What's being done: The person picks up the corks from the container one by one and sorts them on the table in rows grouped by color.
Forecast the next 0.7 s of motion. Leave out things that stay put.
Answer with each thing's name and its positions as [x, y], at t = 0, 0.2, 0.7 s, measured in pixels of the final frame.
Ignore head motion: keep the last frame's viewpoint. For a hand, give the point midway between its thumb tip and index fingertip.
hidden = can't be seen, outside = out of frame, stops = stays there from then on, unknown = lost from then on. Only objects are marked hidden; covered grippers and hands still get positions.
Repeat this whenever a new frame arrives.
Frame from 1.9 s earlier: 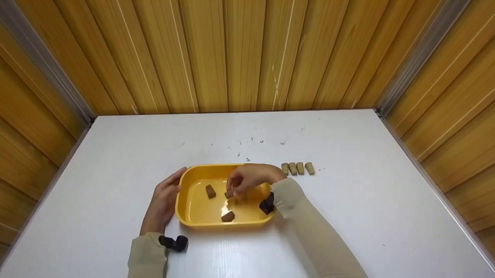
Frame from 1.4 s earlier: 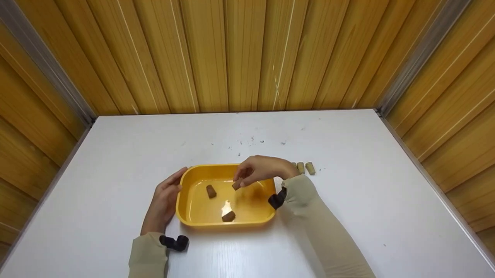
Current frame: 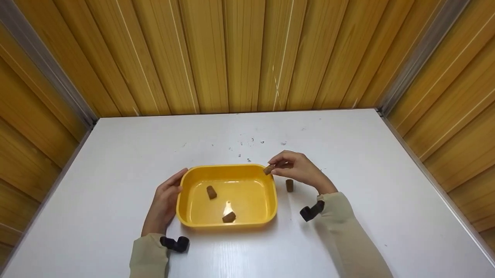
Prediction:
brown cork: [268, 169] [274, 169] [287, 175]
right hand: [275, 171] [280, 171] [292, 173]

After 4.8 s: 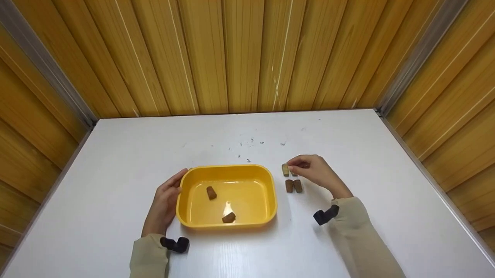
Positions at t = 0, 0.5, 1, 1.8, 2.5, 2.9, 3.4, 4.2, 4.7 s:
right hand: [292, 169] [274, 171] [253, 175] [226, 186] [216, 195] [218, 199] stops

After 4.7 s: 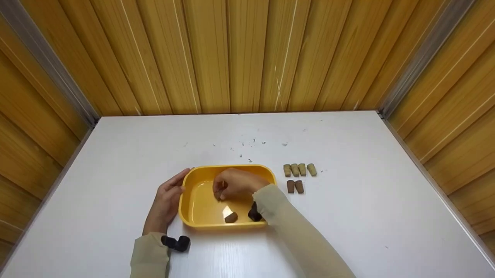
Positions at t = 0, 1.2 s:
brown cork: [219, 195] [228, 186]
right hand: [223, 200] [231, 190]

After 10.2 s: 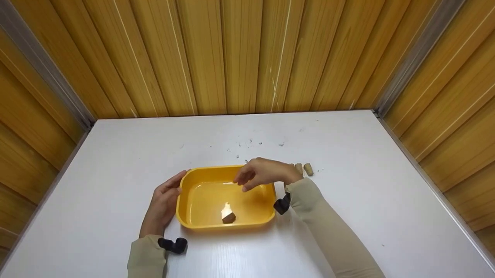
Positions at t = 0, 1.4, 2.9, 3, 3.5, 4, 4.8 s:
brown cork: [229, 219] [228, 220] [230, 206] [230, 204] [236, 198] [242, 188] [254, 174]
right hand: [244, 190] [229, 223] [231, 208] [232, 207] [236, 200] [245, 190] [258, 175]

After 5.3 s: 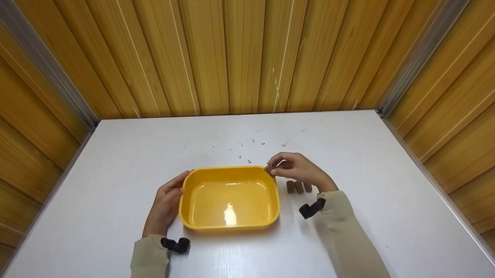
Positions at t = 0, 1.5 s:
brown cork: [270, 171] [306, 175]
right hand: [275, 172] [311, 177]

